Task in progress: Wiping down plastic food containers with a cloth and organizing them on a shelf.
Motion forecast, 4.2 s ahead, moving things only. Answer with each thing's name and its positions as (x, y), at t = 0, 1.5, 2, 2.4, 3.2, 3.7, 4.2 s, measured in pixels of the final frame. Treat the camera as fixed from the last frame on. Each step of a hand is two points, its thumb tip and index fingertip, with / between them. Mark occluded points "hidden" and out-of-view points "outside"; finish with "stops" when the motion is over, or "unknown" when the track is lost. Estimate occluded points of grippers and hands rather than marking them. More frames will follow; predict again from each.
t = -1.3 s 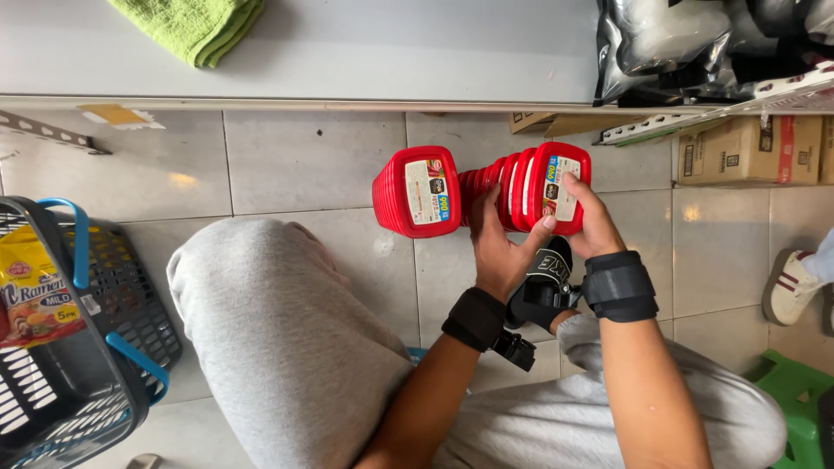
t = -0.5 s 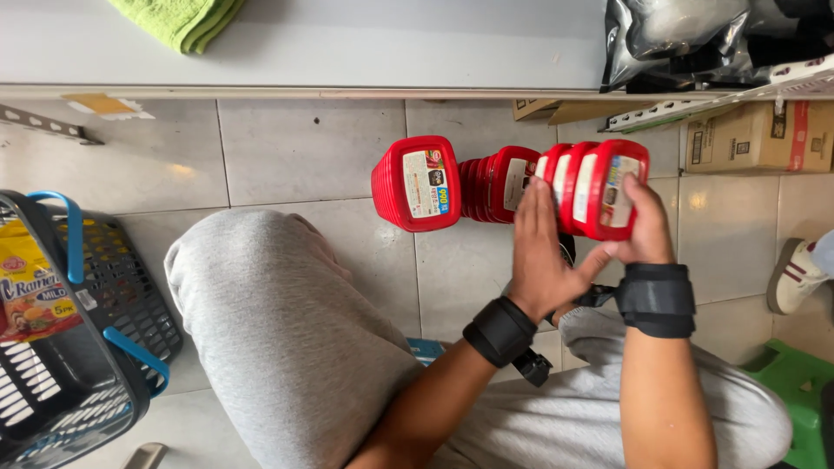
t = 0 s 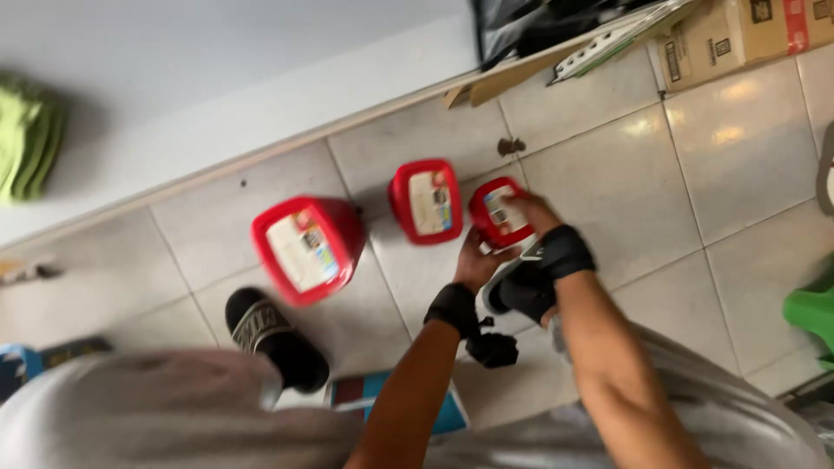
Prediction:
green cloth: (26, 137) (26, 137) (26, 137) (26, 137) (26, 137) (26, 137) outside
short stack of red containers: (503, 212) (399, 211) stops
blue cardboard box: (397, 401) (468, 350) (504, 319) (479, 332) outside stops
left hand: (520, 252)/(498, 226) (410, 343)/(378, 350) (438, 361)/(420, 372) (429, 298)/(411, 311) (412, 344)/(415, 331) (215, 412)/(200, 379) outside
right hand: (508, 198)/(501, 196) (504, 342)/(497, 330) (526, 288)/(528, 268) (511, 312)/(522, 298) (475, 242)/(472, 215) (476, 309)/(458, 278) (506, 234)/(484, 221)

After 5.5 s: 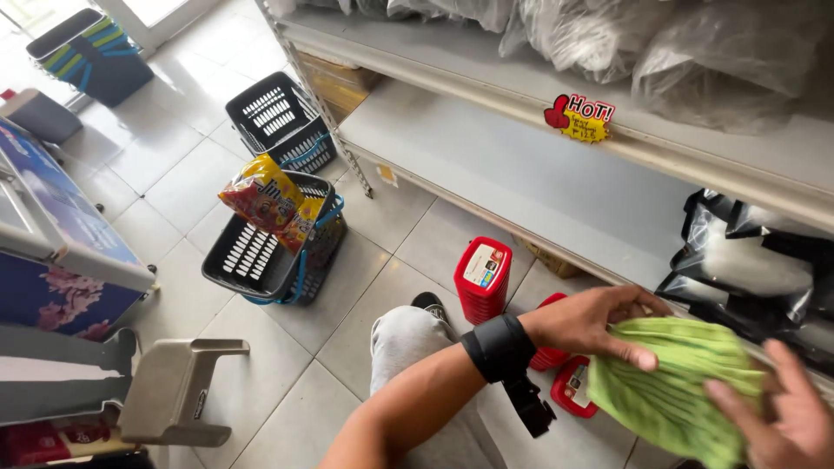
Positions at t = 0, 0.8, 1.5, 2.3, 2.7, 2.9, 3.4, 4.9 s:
green cloth: (678, 384) (715, 368) (702, 399) (674, 370) (648, 371) (638, 364) (641, 384) outside
left hand: (653, 358)/(662, 321) (671, 364)/(666, 337) (666, 368)/(680, 336) (653, 314)/(639, 304) (688, 333)/(683, 324) (697, 333)/(707, 328) (678, 346)/(672, 333) (633, 419)/(612, 374)
right hand: (719, 394)/(756, 343) (742, 384)/(791, 341) (721, 401)/(719, 381) (772, 341)/(759, 324) (732, 350)/(729, 326) (672, 369)/(716, 318) (739, 353)/(733, 332) outside

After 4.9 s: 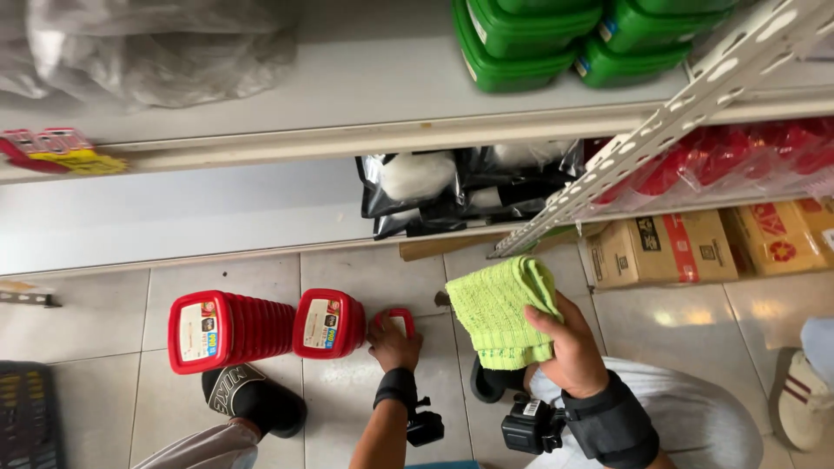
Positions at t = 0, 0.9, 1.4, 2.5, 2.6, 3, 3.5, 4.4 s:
green cloth: (504, 310) (441, 321) (455, 275) (472, 364) (485, 366) (543, 363) (462, 417) (441, 312)
red lidded food container: (394, 324) (473, 273) (449, 302) (431, 306) (451, 319) (483, 363) (468, 328) (462, 348)
left hand: (414, 335)/(384, 310) (418, 266)/(468, 247) (427, 295)/(466, 258) (377, 317)/(408, 258) (389, 321)/(426, 264) (441, 333)/(478, 330) (400, 304)/(481, 297) (420, 295)/(463, 270)
right hand: (534, 310)/(519, 286) (453, 369)/(433, 341) (448, 301)/(446, 245) (487, 391)/(471, 361) (485, 396)/(490, 386) (527, 410)/(530, 307) (480, 424)/(472, 433) (451, 336)/(449, 294)

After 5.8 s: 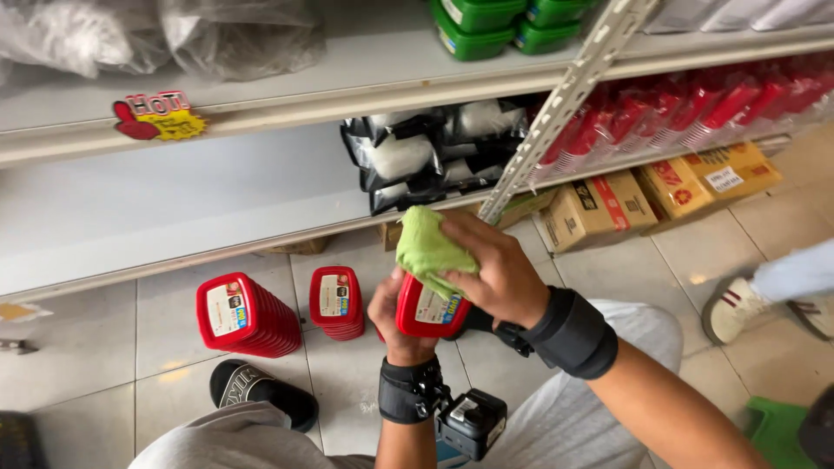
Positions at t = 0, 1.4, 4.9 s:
green cloth: (433, 248) (462, 175) (462, 82)
red lidded food container: (434, 300) (409, 198) (413, 125)
left hand: (395, 274)/(424, 247) (390, 200)/(374, 163) (402, 62)/(394, 64)
right hand: (437, 266)/(435, 219) (446, 202)/(429, 179) (438, 91)/(441, 74)

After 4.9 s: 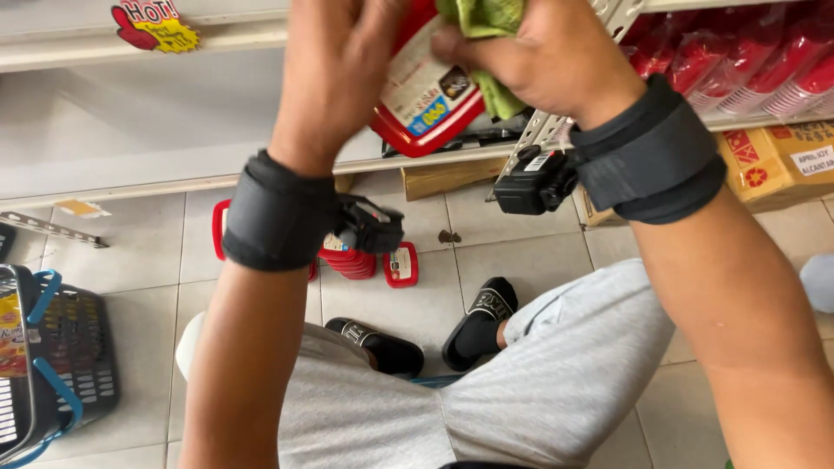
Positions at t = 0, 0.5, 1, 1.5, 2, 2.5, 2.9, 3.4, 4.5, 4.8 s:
green cloth: (489, 33) outside outside outside outside outside outside (506, 70) (438, 251) (435, 243)
red lidded food container: (424, 89) outside outside outside outside outside outside hidden hidden hidden
red lidded food container: (400, 264) (400, 264) (400, 264) (400, 264) (400, 264) (400, 264) (400, 264) hidden (415, 250) (410, 243)
left hand: (409, 4)/(404, 5) (459, 55)/outside (485, 14)/outside outside outside outside outside (441, 63)/(433, 59) (431, 256)/(385, 236) (425, 245)/(387, 231)

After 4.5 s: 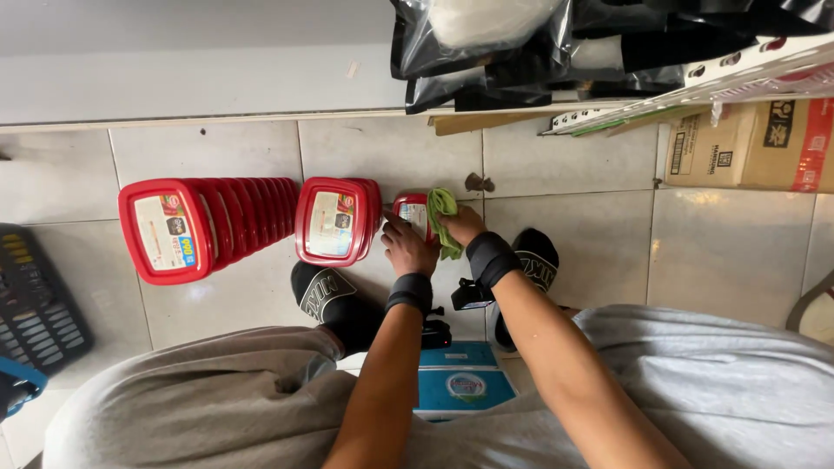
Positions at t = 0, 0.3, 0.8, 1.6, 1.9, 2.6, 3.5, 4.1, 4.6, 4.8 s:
green cloth: (444, 219) (442, 212) (473, 141) (411, 299) (398, 366) (487, 313) (436, 391) (388, 438) outside (482, 338)
red lidded food container: (414, 216) (410, 210) (438, 177) (421, 331) (402, 257) (443, 328) (440, 348) (386, 304) (387, 322) (468, 386)
left hand: (441, 238)/(381, 211) (433, 226)/(384, 206) (445, 184)/(411, 155) (343, 236)/(418, 194) (323, 226)/(408, 202) (376, 249)/(464, 232) (363, 293)/(425, 278) (275, 318)/(404, 309) (355, 344)/(407, 294) (443, 358)/(462, 306)
right hand: (436, 215)/(440, 214) (434, 209)/(436, 207) (455, 142)/(452, 140) (397, 436)/(350, 345) (399, 430)/(373, 377) (468, 383)/(525, 208) (436, 415)/(393, 423) (415, 447)/(381, 450) outside (512, 377)/(476, 304)

